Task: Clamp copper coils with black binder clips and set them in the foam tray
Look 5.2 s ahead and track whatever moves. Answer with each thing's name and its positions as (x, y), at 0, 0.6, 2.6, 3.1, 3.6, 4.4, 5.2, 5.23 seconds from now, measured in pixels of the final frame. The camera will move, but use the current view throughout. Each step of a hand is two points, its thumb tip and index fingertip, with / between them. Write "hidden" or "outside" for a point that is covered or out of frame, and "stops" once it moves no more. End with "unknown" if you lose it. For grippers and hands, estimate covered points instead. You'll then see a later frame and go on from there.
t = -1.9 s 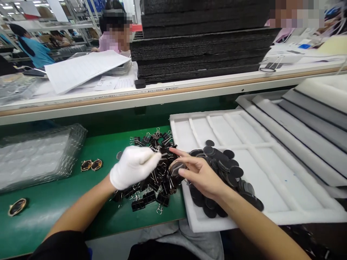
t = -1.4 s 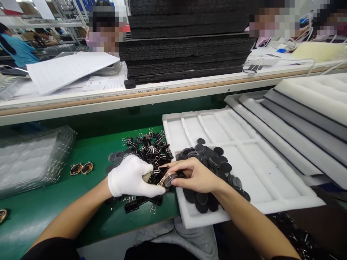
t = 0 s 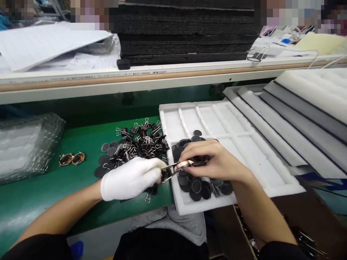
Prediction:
copper coil ring: (183, 165) (173, 104) (171, 107) stops
black binder clip: (200, 160) (178, 104) (175, 107) stops
black binder clip: (170, 171) (167, 104) (166, 108) stops
copper coil ring: (78, 158) (78, 158) (78, 158) (78, 158) (101, 131) (161, 137) (166, 135) (165, 135)
black round pad: hidden hidden hidden hidden (184, 124) (164, 140) (168, 141) (167, 141)
left hand: (165, 170)/(160, 182) (171, 106)/(165, 104) (31, 191)/(24, 188) (88, 165)/(82, 153) (116, 139)/(105, 111) (165, 148)/(167, 116) (154, 126)/(151, 138) (156, 127)/(152, 140)
right hand: (184, 166)/(179, 165) (207, 137)/(203, 134) unknown

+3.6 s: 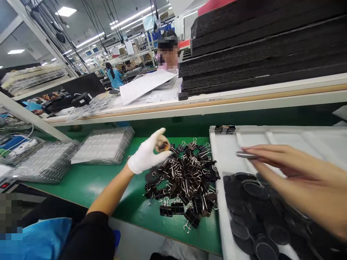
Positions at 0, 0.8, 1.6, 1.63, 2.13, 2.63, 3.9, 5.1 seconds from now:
copper coil ring: (162, 146) (214, 164) (220, 163) (220, 163) (221, 179) (220, 180) (253, 142) (218, 164)
black round pad: (247, 155) (216, 166) (221, 169) (221, 169) (223, 184) (223, 186) (256, 146) (223, 167)
black binder clip: hidden hidden (216, 154) (216, 155) (213, 173) (213, 174) (249, 157) hidden
black binder clip: hidden hidden hidden hidden hidden hidden (197, 144) (217, 156)
left hand: (169, 153)/(165, 130) (217, 176)/(223, 142) (206, 149)/(201, 160) (208, 151)/(202, 163) (214, 197)/(187, 171) (210, 187)/(187, 173) (195, 143)/(185, 151) (208, 162)/(201, 158)
right hand: (248, 160)/(239, 155) (218, 166)/(212, 152) (223, 168)/(219, 161) (222, 169)/(217, 162) (225, 183)/(219, 182) (227, 188)/(220, 185) (248, 139)/(247, 141) (221, 170)/(217, 164)

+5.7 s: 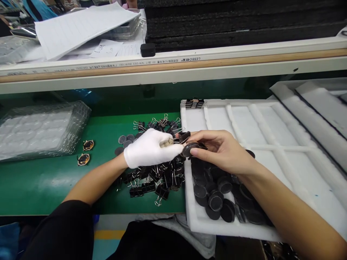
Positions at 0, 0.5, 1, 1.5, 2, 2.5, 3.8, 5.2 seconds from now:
copper coil ring: (190, 148) (203, 146) (205, 151) (199, 139) (205, 108) (231, 113) (198, 103) hidden
black round pad: (191, 151) (204, 148) (206, 153) hidden hidden hidden hidden hidden
black binder clip: hidden (217, 143) (219, 148) (215, 124) (213, 110) (238, 118) (206, 105) hidden
black binder clip: (184, 137) (191, 147) (191, 153) (189, 140) (194, 106) (213, 111) hidden hidden
copper coil ring: (83, 159) (83, 159) (83, 159) (83, 159) hidden hidden hidden (87, 166)
left hand: (181, 148)/(163, 152) (180, 153)/(164, 157) (180, 160)/(165, 161) (192, 132)/(182, 152) (200, 111)/(193, 109) (224, 119)/(218, 114) (200, 107)/(196, 103) (95, 168)/(90, 164)
right hand: (189, 153)/(185, 146) (201, 149)/(198, 145) (203, 156)/(195, 151) (206, 141)/(196, 143) (234, 128)/(229, 117) (235, 120)/(230, 114) (221, 151)/(222, 142) unknown

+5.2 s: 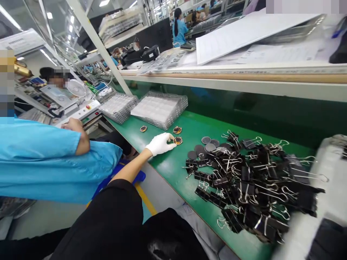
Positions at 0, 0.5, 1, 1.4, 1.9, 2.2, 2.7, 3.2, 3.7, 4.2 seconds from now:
copper coil ring: (178, 141) (179, 142) (254, 154) outside outside outside outside outside hidden outside
black round pad: hidden hidden (343, 199) outside outside outside outside outside outside outside
black binder clip: hidden hidden hidden hidden hidden (310, 188) outside (322, 193) outside outside
left hand: (176, 145)/(173, 140) (184, 148)/(182, 142) (265, 143)/(268, 144) outside outside (295, 198)/(278, 180) (339, 177)/(303, 175) (315, 211)/(266, 174) (325, 181)/(275, 171) (327, 189)/(276, 178)

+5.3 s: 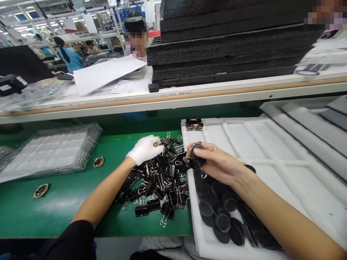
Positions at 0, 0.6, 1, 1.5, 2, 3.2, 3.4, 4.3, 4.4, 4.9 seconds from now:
copper coil ring: (196, 149) (191, 158) (191, 155) (198, 147) (187, 152) (133, 147) (132, 147) stops
black round pad: (197, 151) (188, 161) (191, 157) (199, 150) (190, 153) hidden hidden hidden hidden hidden
black binder clip: (198, 163) (201, 161) (203, 159) (205, 157) (191, 165) (138, 146) (135, 145) (134, 146) stops
black binder clip: hidden hidden (176, 156) (176, 146) (134, 140) (128, 148) stops
left hand: (162, 146)/(156, 149) (169, 147)/(170, 146) (176, 156)/(164, 162) (174, 150)/(165, 158) (132, 137)/(125, 148) (120, 131)/(119, 134) (120, 131)/(119, 133) (121, 129)/(120, 134) stops
right hand: (191, 151)/(188, 149) (182, 169)/(176, 158) (183, 162)/(179, 156) (191, 143)/(190, 146) (181, 151)/(181, 153) (136, 149)/(135, 146) (134, 151)/(135, 147) (132, 151)/(132, 146) stops

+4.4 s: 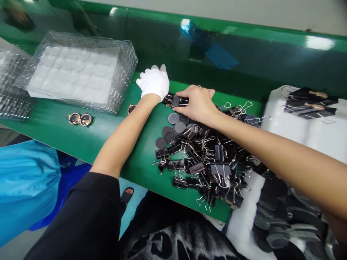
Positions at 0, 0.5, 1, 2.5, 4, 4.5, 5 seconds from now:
copper coil ring: (177, 102) (177, 102) (222, 113) (308, 114) (313, 121) stops
black binder clip: (184, 101) (181, 102) (247, 126) (325, 117) (330, 128) stops
black binder clip: (169, 98) (168, 99) (204, 104) (294, 112) (299, 117) stops
copper coil ring: (132, 109) (132, 109) hidden (136, 109) (148, 113) (163, 114) (185, 116)
small gray round pad: hidden hidden hidden hidden (172, 118) (171, 116) (189, 115)
left hand: (164, 65)/(159, 74) (162, 63)/(159, 72) (207, 54)/(188, 95) (147, 94)/(141, 86) (144, 117)/(139, 107) unknown
right hand: (175, 107)/(175, 101) (172, 107)/(174, 103) (220, 99)/(213, 117) (315, 119)/(320, 105) (199, 94)/(194, 91) (171, 122)/(172, 114) (185, 121)/(194, 107)

